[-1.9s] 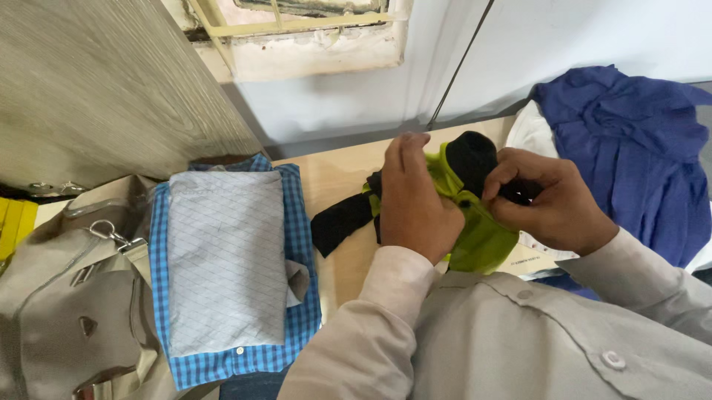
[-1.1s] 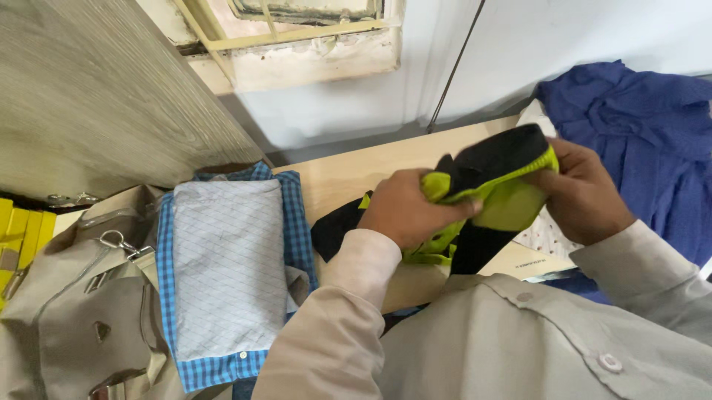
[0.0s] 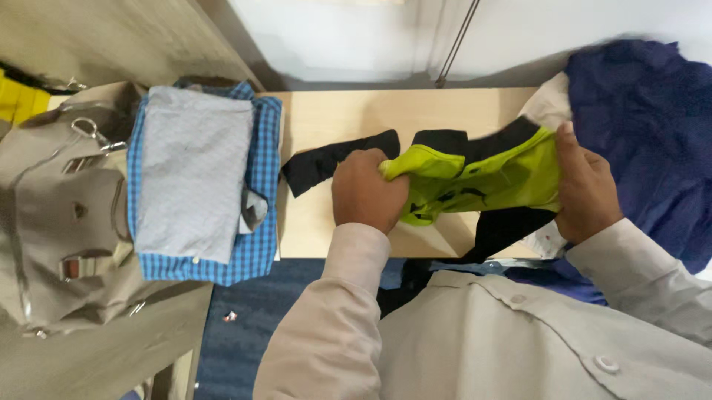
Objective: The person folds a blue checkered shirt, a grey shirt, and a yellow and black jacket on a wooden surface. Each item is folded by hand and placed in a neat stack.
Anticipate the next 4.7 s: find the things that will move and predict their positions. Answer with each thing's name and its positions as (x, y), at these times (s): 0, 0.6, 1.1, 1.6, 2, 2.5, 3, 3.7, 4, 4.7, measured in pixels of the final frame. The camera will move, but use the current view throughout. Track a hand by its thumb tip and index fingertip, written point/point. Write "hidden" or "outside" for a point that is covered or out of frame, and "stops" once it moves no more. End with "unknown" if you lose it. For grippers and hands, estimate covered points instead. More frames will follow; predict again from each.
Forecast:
neon yellow and black long-sleeved jersey: (473, 178) (459, 205) (399, 250) (427, 337) (398, 314) (418, 278) (434, 223) (440, 146) (434, 154) (432, 177)
left hand: (397, 169)/(388, 170) (366, 219)/(362, 210) (359, 323)/(355, 311) (349, 360)/(340, 353) (286, 308)/(270, 309) (279, 303)/(279, 282) (260, 203)/(262, 186) (321, 43)/(321, 39) (334, 55)/(335, 48) (358, 196)/(340, 186)
right hand: (564, 126)/(534, 151) (547, 172)/(540, 163) (502, 236)/(496, 238) (494, 281)/(496, 296) (539, 226)/(534, 216) (583, 201)/(589, 196) (637, 121)/(641, 114) (613, 31)/(595, 28) (569, 57)/(557, 52) (542, 193)/(552, 178)

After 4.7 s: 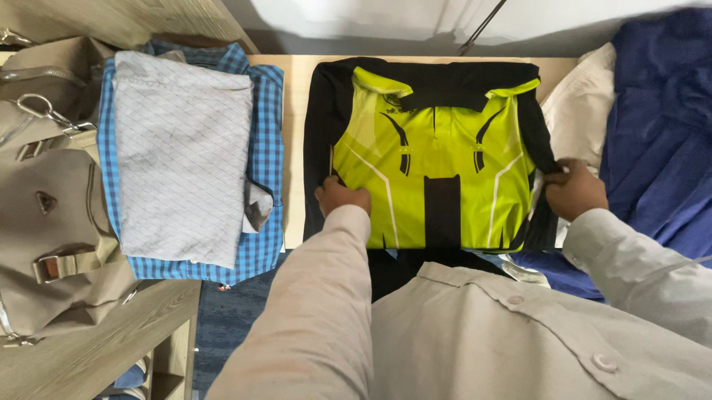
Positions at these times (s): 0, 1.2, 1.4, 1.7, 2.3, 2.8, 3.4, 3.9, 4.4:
neon yellow and black long-sleeved jersey: (436, 167) (434, 213) (437, 231) (442, 274) (401, 320) (394, 274) (399, 297) (417, 293) (433, 276)
left hand: (355, 192)/(334, 178) (389, 271)/(385, 273) (385, 300)/(380, 301) (375, 336)/(372, 341) (279, 331)/(276, 331) (232, 308)/(247, 314) (243, 311)/(235, 302) (289, 326)/(285, 315) (259, 291)/(250, 278)
right hand: (552, 184)/(563, 167) (494, 265)/(493, 265) (497, 260)/(506, 260) (498, 299)/(507, 298) (493, 261)/(487, 254) (528, 195)/(517, 191) (551, 208)/(543, 198) (535, 274)/(523, 240) (586, 204)/(579, 187)

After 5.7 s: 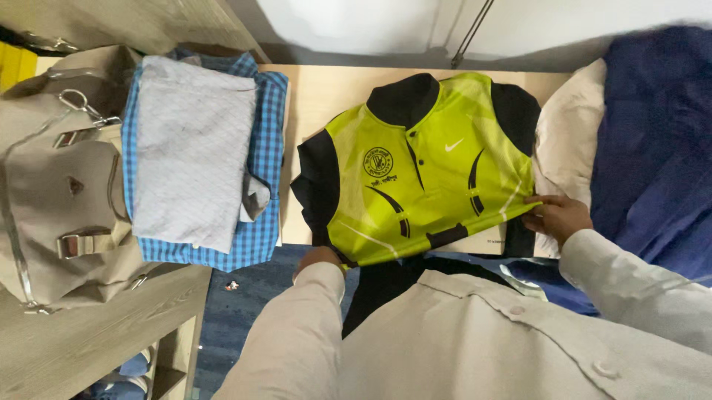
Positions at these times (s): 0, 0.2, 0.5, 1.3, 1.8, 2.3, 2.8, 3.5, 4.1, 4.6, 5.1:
neon yellow and black long-sleeved jersey: (423, 178) (428, 174) (455, 171) (457, 184) (479, 126) (426, 145) (404, 187) (403, 303) (386, 238) (447, 182) (465, 81)
left hand: (339, 257)/(335, 249) (359, 221)/(354, 213) (429, 116)/(430, 94) (428, 134)/(419, 131) (430, 29)/(421, 31) (320, 108)/(329, 92) (325, 219)/(326, 198) (314, 322)/(304, 315) (277, 257)/(262, 247) (309, 146)/(294, 127) outside
right hand: (528, 212)/(524, 204) (549, 202)/(544, 195) (513, 211)/(524, 221) (512, 218)/(509, 218) (625, 80)/(604, 65) (562, 85)/(558, 72) (505, 181)/(512, 163) (474, 258)/(473, 248) (503, 169)/(501, 157) (622, 96)/(601, 94) outside

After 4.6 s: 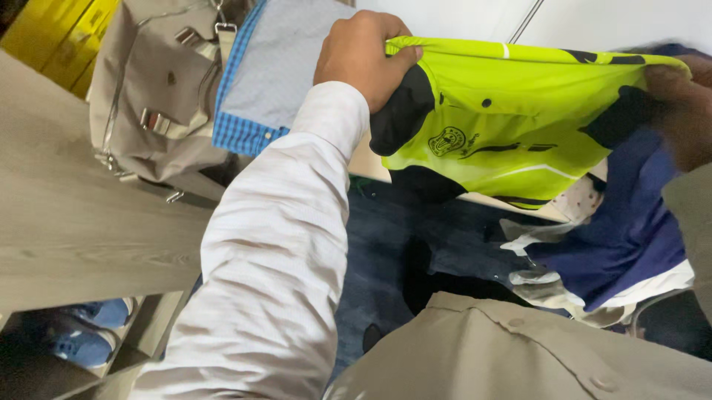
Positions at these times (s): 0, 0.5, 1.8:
neon yellow and black long-sleeved jersey: (506, 122) (523, 59) (470, 106)
left hand: (415, 49)/(403, 35) outside (433, 112)/(425, 107)
right hand: (654, 73)/(635, 76) outside (472, 180)/(472, 170)

